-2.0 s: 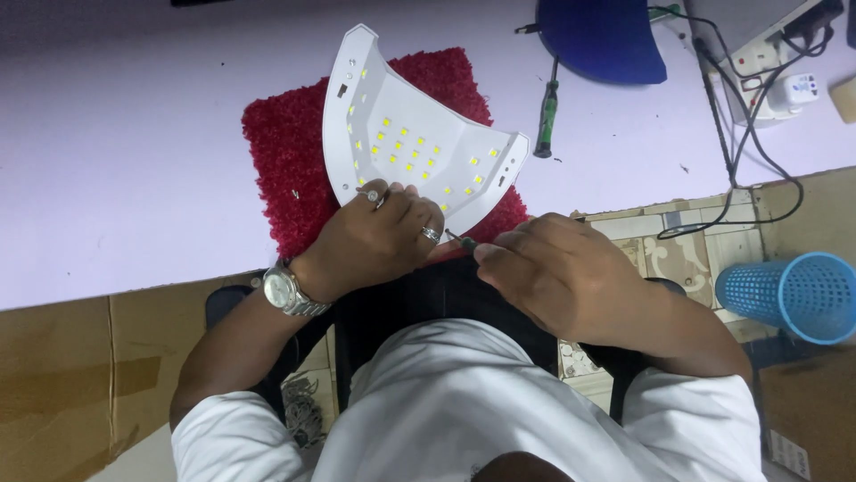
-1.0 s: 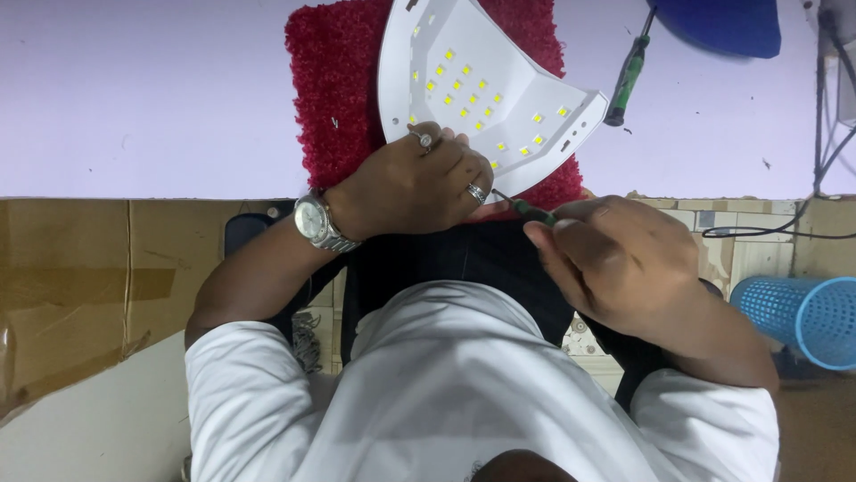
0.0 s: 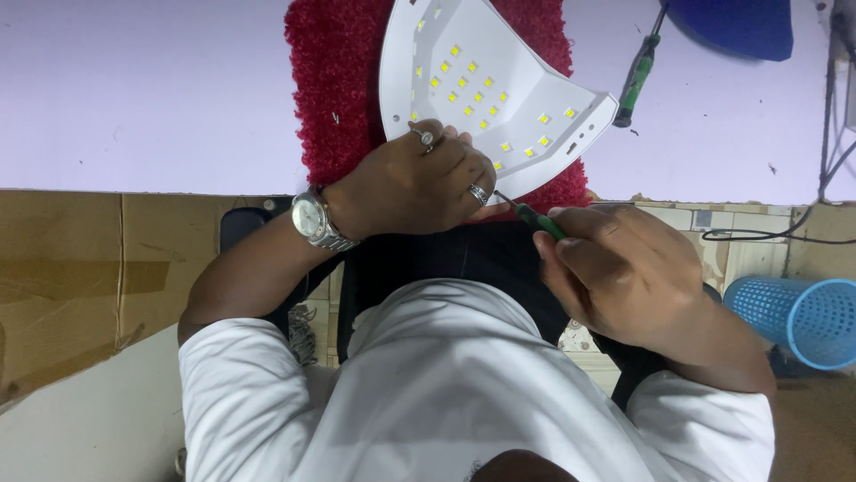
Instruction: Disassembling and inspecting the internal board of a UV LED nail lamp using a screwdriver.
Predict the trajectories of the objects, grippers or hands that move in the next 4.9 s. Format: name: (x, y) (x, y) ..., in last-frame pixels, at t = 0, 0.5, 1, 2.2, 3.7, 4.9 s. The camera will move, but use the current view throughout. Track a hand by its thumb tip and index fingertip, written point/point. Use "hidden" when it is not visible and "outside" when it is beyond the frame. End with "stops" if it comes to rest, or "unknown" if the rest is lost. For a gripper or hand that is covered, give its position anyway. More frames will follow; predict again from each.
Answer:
white UV LED nail lamp: (484, 98) (486, 96) (486, 96) (483, 97) (471, 85) (802, 271)
green and black screwdriver: (539, 221) (538, 225) (534, 225) (546, 220) (613, 57) (746, 105)
left hand: (505, 194)/(476, 167) (511, 207)/(478, 169) (517, 203)/(481, 167) (510, 197)/(476, 169) (513, 200)/(474, 153) (762, 322)/(797, 323)
right hand: (540, 241)/(568, 249) (523, 256)/(574, 245) (524, 258)/(560, 239) (537, 242)/(580, 239) (599, 72)/(616, 38) (651, 224)/(642, 198)

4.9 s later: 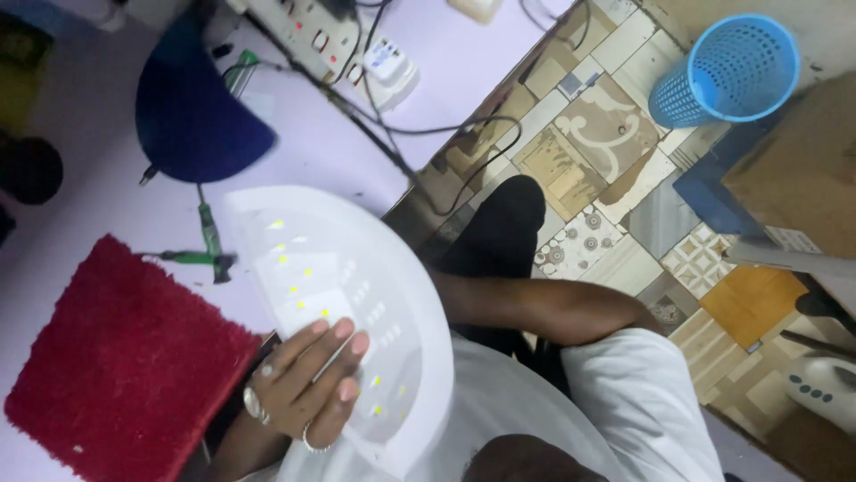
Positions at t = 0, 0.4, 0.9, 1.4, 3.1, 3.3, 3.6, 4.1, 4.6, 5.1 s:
white UV LED nail lamp: (350, 321) (708, 190) outside outside hidden hidden hidden outside hidden outside
left hand: (347, 391)/(345, 388) (660, 282)/(703, 250) outside outside unknown
right hand: (372, 270)/(350, 258) (526, 191)/(502, 165) outside outside unknown

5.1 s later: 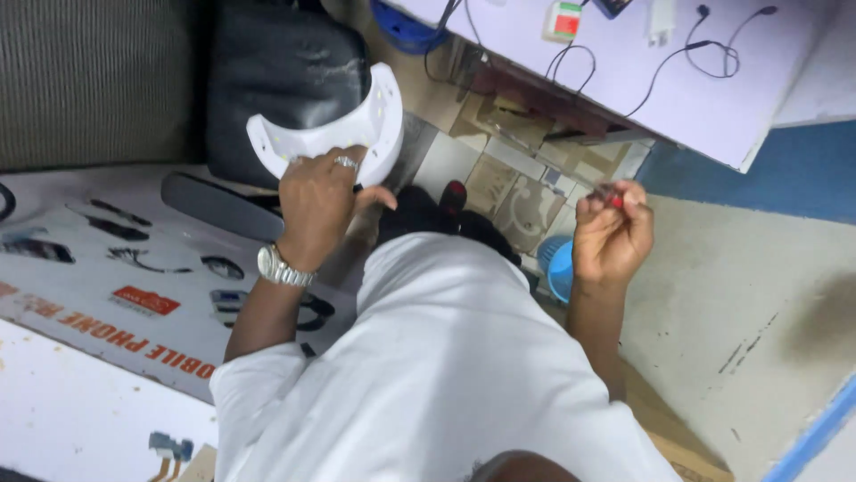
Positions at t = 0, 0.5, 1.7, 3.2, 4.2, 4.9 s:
white UV LED nail lamp: (332, 141) outside outside outside outside outside
long red-handled screwdriver: (609, 198) (498, 3) outside outside hidden hidden
left hand: (403, 195)/(356, 164) outside outside outside outside outside
right hand: (631, 200)/(626, 192) (527, 6)/(523, 8) outside outside unknown

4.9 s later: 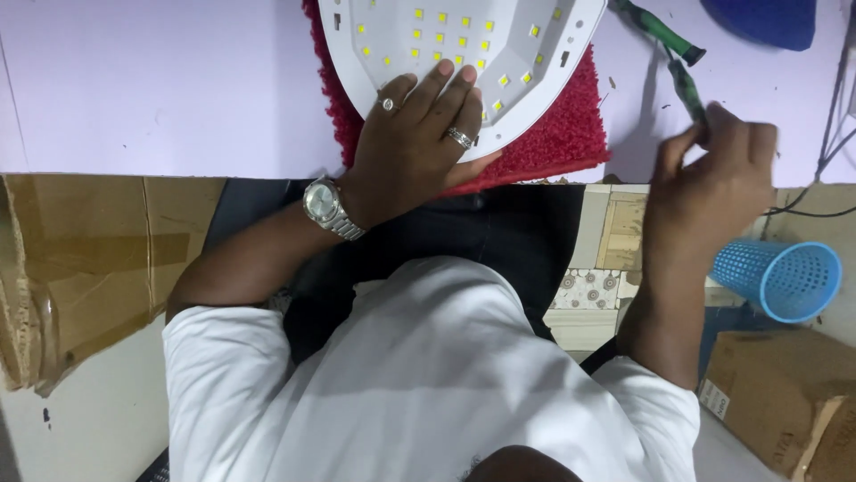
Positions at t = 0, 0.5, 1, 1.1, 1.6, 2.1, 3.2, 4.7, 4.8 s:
white UV LED nail lamp: (457, 47) (471, 53) (463, 57) (462, 57) (464, 56) (468, 55) stops
green and black screwdriver: (686, 90) (591, 206) (559, 187) (556, 185) (544, 175) (521, 181) (528, 168) stops
left hand: (503, 150)/(474, 97) (462, 103)/(473, 103) (461, 113)/(468, 108) (462, 113)/(468, 107) (458, 112)/(469, 108) (474, 127)/(472, 108) (471, 123)/(475, 110) (465, 113)/(473, 109) (463, 111)/(473, 108)
right hand: (707, 129)/(711, 108) (638, 255)/(646, 223) (585, 220)/(601, 197) (585, 219)/(600, 199) (563, 207)/(584, 192) (509, 203)/(528, 203) (503, 196)/(552, 190) (526, 196)/(556, 184) (535, 191)/(557, 193)

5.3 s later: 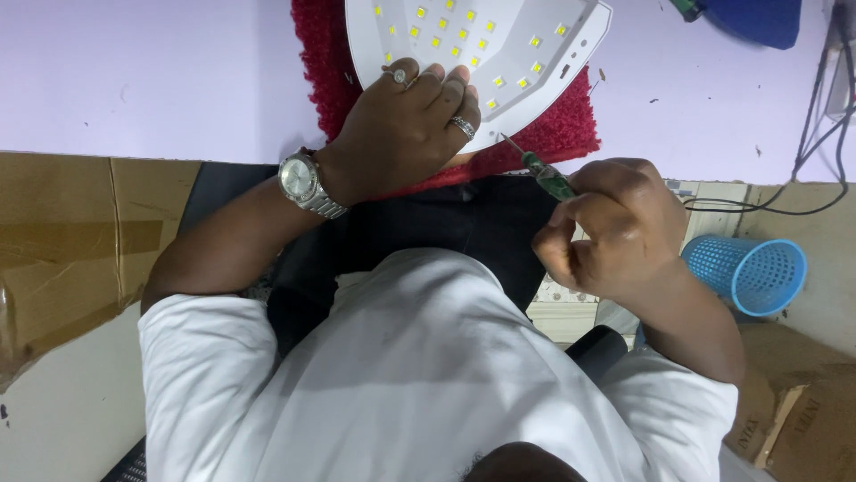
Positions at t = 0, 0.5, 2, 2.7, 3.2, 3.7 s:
white UV LED nail lamp: (471, 44) (474, 42) (465, 69) (455, 49) (519, 73) (516, 96)
green and black screwdriver: (550, 178) (537, 163) (538, 204) (594, 72) (643, 20) (643, 20)
left hand: (458, 99)/(470, 96) (462, 105)/(473, 93) (404, 117)/(405, 139) (424, 94)/(437, 93) (450, 178)/(460, 115) (455, 207)/(487, 109)
right hand: (573, 212)/(579, 207) (562, 195)/(559, 193) (552, 229)/(582, 230) (579, 80)/(588, 52) (537, 158)/(626, 28) (443, 208)/(624, 48)

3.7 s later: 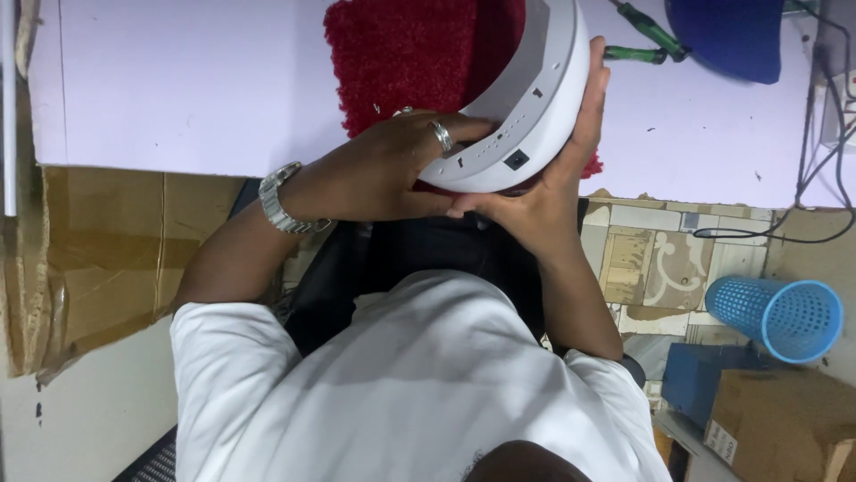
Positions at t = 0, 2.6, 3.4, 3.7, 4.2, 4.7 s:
white UV LED nail lamp: (522, 114) (459, 64) (455, 65) (473, 106) (374, 130) (426, 125)
thin metal pry tool: hidden hidden hidden (752, 133) (497, 102) (497, 81)
left hand: (468, 212)/(497, 127) (490, 159)/(497, 111) (504, 176)/(485, 110) (448, 167)/(450, 162) (468, 214)/(466, 113) (522, 151)/(515, 55)

